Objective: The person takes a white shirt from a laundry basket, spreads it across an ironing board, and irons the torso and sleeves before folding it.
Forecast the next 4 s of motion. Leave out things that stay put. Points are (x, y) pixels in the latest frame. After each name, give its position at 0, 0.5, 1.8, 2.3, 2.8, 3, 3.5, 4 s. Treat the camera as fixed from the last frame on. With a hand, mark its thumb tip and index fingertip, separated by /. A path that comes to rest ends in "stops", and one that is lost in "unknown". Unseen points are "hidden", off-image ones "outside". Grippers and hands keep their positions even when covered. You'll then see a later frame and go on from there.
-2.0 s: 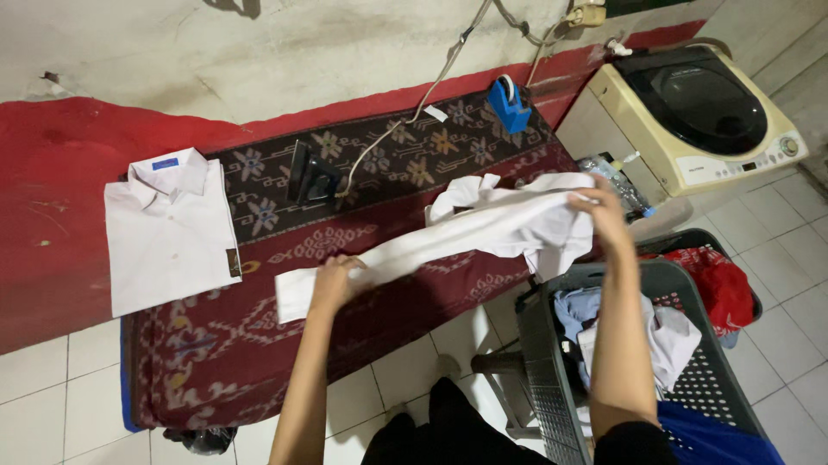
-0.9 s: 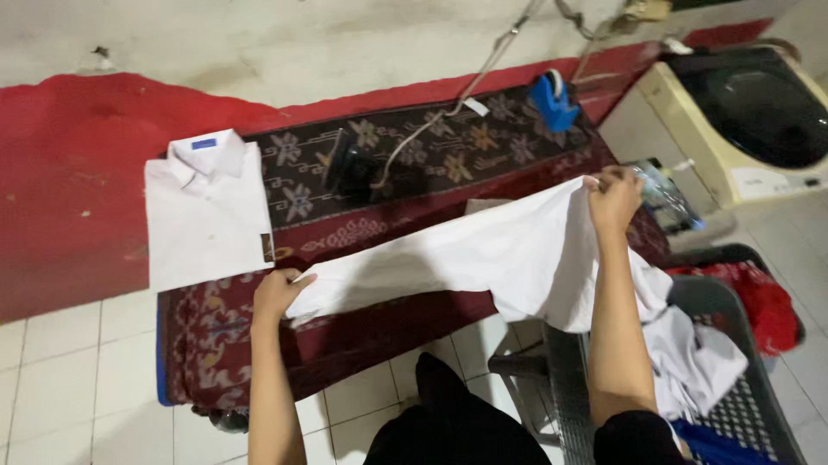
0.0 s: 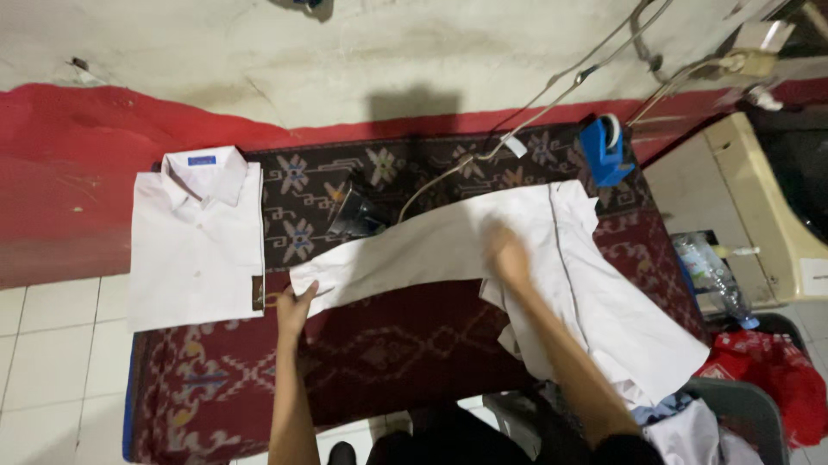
white long-sleeved shirt: (537, 258) (552, 268) (522, 262) (496, 265) (480, 260) (478, 259) (479, 259) (487, 259)
left hand: (315, 282)/(309, 283) (318, 285)/(304, 296) (313, 322)/(291, 324) (309, 328)/(292, 328) (309, 330)/(296, 330) (309, 332)/(300, 334) (309, 331)/(302, 330) (306, 325)/(302, 326)
right hand: (492, 242)/(486, 237) (528, 324)/(525, 291) (426, 266)/(418, 248) (310, 312)/(304, 310) (300, 317)/(285, 322) (292, 322)/(292, 320) (293, 314)/(291, 318) (308, 312)/(301, 317)

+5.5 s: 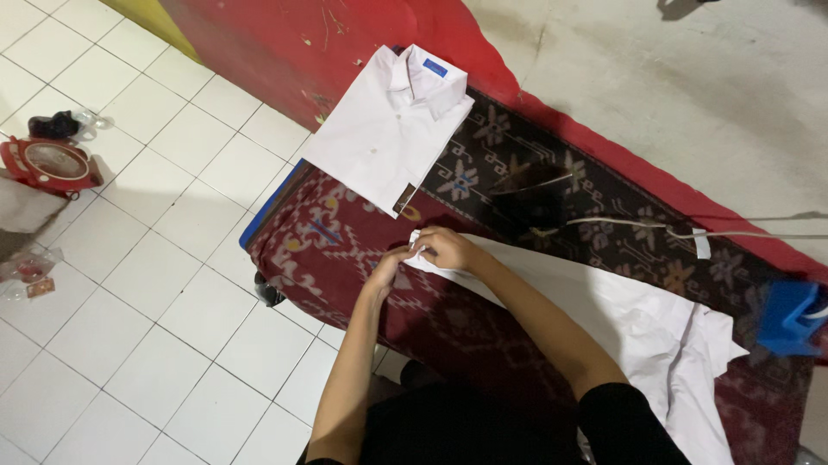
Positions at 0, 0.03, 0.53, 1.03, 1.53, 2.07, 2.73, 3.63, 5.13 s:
left hand: (415, 251)/(421, 250) (414, 251)/(421, 250) (424, 254)/(422, 247) (422, 253)/(421, 251) (423, 254)/(419, 249) (429, 256)/(420, 254) (426, 256)/(421, 244) (432, 256)/(424, 248) (433, 251)/(428, 252)
right hand: (423, 254)/(415, 250) (423, 254)/(416, 250) (427, 253)/(422, 242) (428, 252)/(425, 243) (428, 250)/(427, 248) (428, 246)/(427, 244) (432, 247)/(431, 246) (433, 250)/(435, 249) (437, 243)/(438, 244)

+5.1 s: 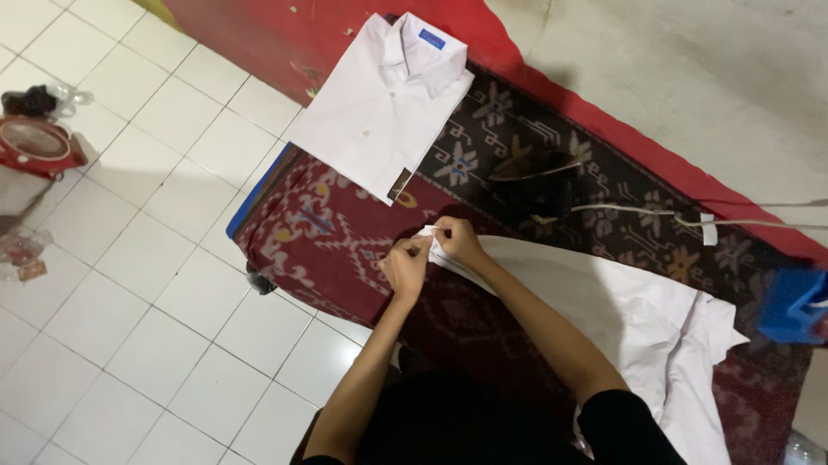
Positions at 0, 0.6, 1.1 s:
right hand: (434, 230)/(435, 231) (432, 230)/(431, 232) (498, 245)/(500, 233)

